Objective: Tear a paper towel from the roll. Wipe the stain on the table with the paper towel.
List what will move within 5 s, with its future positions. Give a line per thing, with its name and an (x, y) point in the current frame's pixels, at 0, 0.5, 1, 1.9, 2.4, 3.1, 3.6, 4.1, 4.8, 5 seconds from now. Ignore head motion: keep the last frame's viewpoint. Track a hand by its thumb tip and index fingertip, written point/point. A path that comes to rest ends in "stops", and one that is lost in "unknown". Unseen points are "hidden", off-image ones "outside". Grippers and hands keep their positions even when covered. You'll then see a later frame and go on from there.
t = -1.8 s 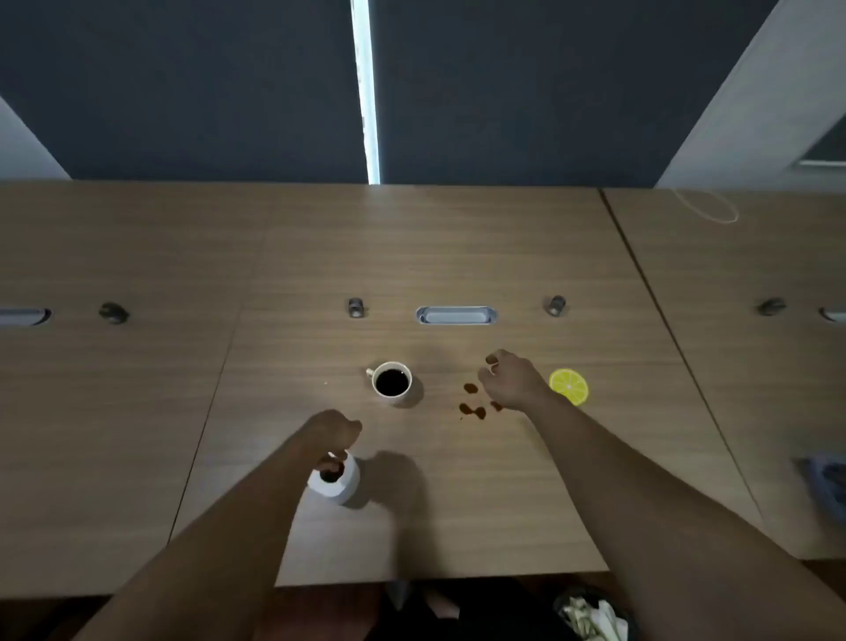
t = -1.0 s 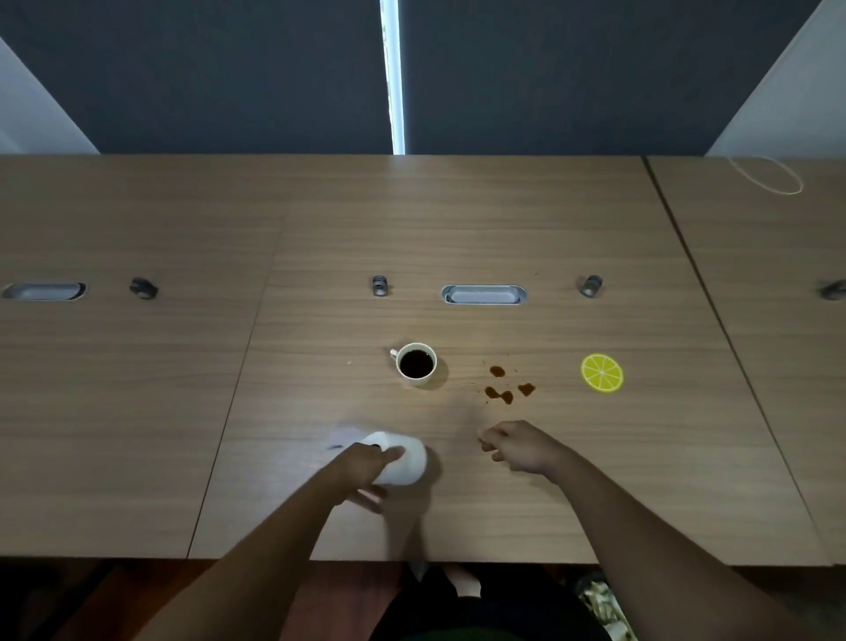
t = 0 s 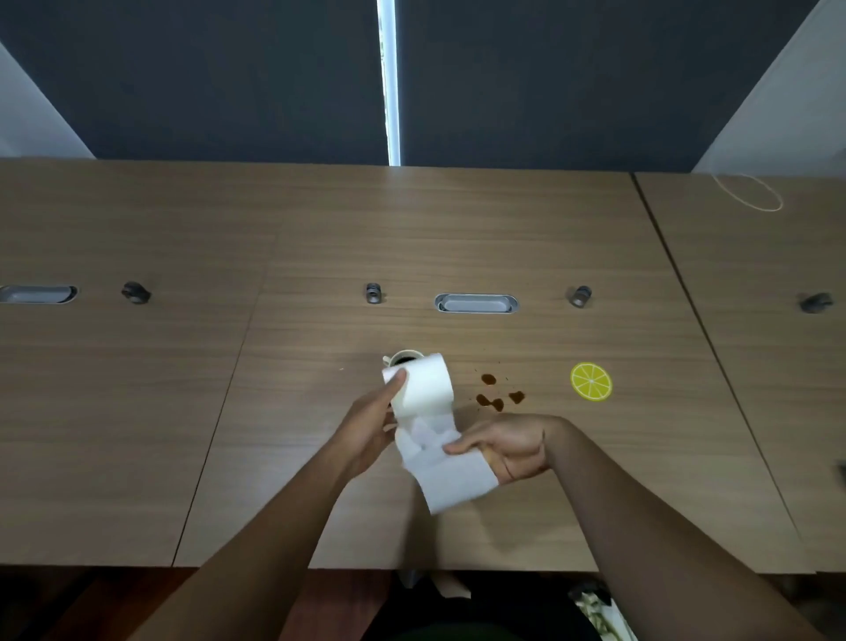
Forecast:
white paper towel roll: (420, 387) (451, 398) (426, 390) (425, 403) (412, 427) (371, 456) stops
paper towel sheet: (449, 469) (489, 392) (453, 353) (458, 360) (463, 361) (444, 376) (450, 361) (446, 362) (463, 398) (454, 374)
left hand: (404, 366)/(419, 379) (439, 384)/(449, 389) (420, 375)/(430, 391) (421, 371)/(430, 386) (403, 413)/(393, 436) (364, 374)/(374, 398) (437, 384)/(439, 385) (406, 371)/(437, 381) (457, 388)/(459, 389) (448, 369)/(447, 368)
right hand: (447, 446)/(428, 452) (492, 373)/(456, 374) (466, 345)/(439, 344) (462, 334)/(440, 342) (466, 334)/(461, 339) (450, 353)/(439, 354) (460, 334)/(448, 333) (429, 372)/(421, 368) (471, 381)/(452, 381) (499, 363)/(487, 367)

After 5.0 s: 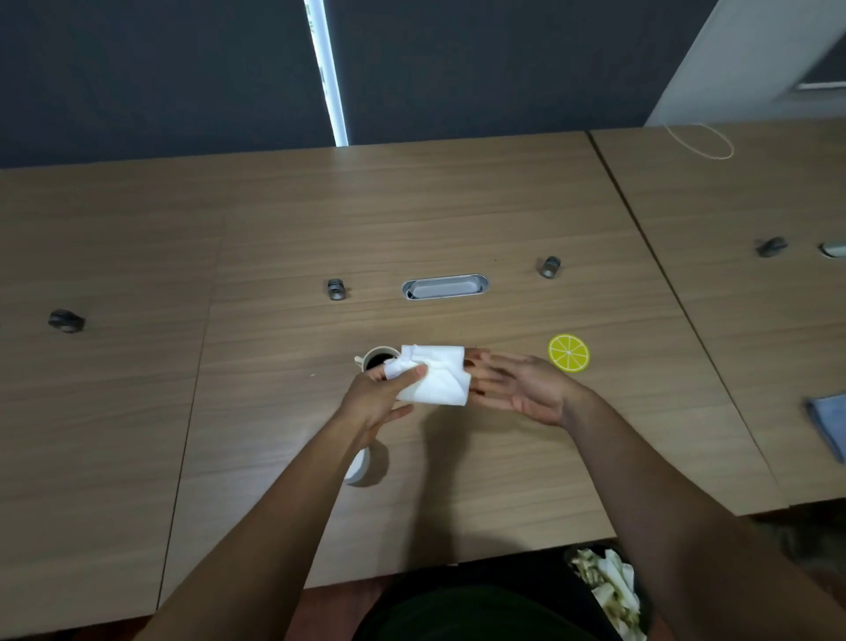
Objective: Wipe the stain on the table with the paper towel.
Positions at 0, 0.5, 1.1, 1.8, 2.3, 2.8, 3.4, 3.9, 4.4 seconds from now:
paper towel sheet: (431, 374) (460, 362) (517, 353) (493, 372) (479, 379) (456, 387) (447, 382) (467, 336) (476, 332)
white cup of coffee: (379, 361) (379, 361) (387, 366) (391, 387) (393, 389) (391, 389) (393, 384) (398, 375) (398, 370)
left hand: (424, 370)/(423, 368) (449, 355)/(448, 361) (398, 390)/(379, 349) (401, 412)/(385, 366) (404, 414)/(386, 366) (402, 415)/(383, 366) (404, 408)/(386, 360) (408, 400)/(390, 354) (409, 395)/(390, 349)
right hand: (476, 357)/(465, 360) (468, 354)/(459, 351) (533, 352)/(519, 340) (477, 411)/(495, 373) (466, 413)/(481, 369) (438, 426)/(456, 378) (438, 431)/(440, 384) (454, 365)/(462, 332) (458, 364)/(471, 327)

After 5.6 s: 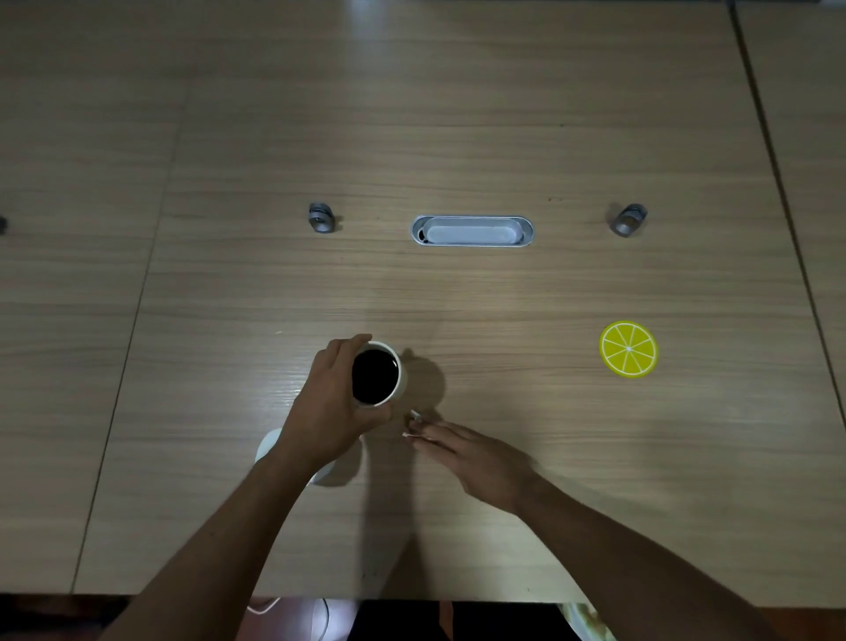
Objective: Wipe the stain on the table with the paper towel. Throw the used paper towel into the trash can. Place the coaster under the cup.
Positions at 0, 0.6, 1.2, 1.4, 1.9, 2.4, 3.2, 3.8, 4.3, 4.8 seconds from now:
paper towel sheet: (416, 424) (442, 322) (507, 303) (503, 330) (518, 380) (555, 422) (627, 607) (597, 611) stops
white cup of coffee: (374, 375) (355, 366) (405, 374) (414, 376) (420, 378) (406, 370) stops
left hand: (388, 408)/(370, 337) (372, 394)/(347, 327) (417, 399)/(399, 332) (425, 402)/(409, 336) (446, 399)/(417, 321) (572, 475)/(580, 442) outside outside (626, 575)/(619, 556) (491, 419)/(480, 378)
right hand: (464, 451)/(414, 430) (436, 362)/(445, 312) (513, 340)/(512, 299) (528, 371)/(510, 324) (534, 401)/(540, 358) (591, 481)/(596, 470) outside outside (696, 595)/(678, 602) (560, 447)/(555, 447)

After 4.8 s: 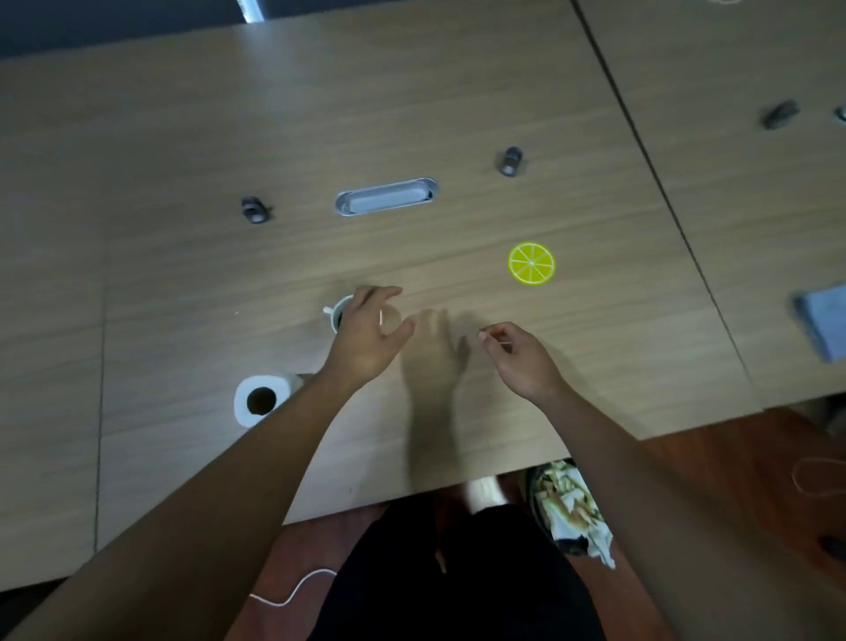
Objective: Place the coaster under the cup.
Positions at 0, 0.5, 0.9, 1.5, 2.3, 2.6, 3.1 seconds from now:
white cup of coffee: (346, 315) (363, 322) (361, 318) (355, 299) (425, 266) stops
yellow lemon-slice coaster: (531, 263) (532, 259) (527, 257) (416, 269) (445, 268) stops
left hand: (414, 320)/(402, 295) (382, 345)/(351, 299) (378, 337)/(353, 296) (374, 313)/(346, 272) (441, 282)/(420, 236) (448, 282)/(424, 236) (375, 296)/(361, 269)
right hand: (479, 338)/(478, 342) (500, 284)/(513, 261) (509, 274)/(525, 242) (408, 293)/(419, 257) (466, 291)/(462, 251) (468, 287)/(463, 245) (470, 270)/(472, 237)

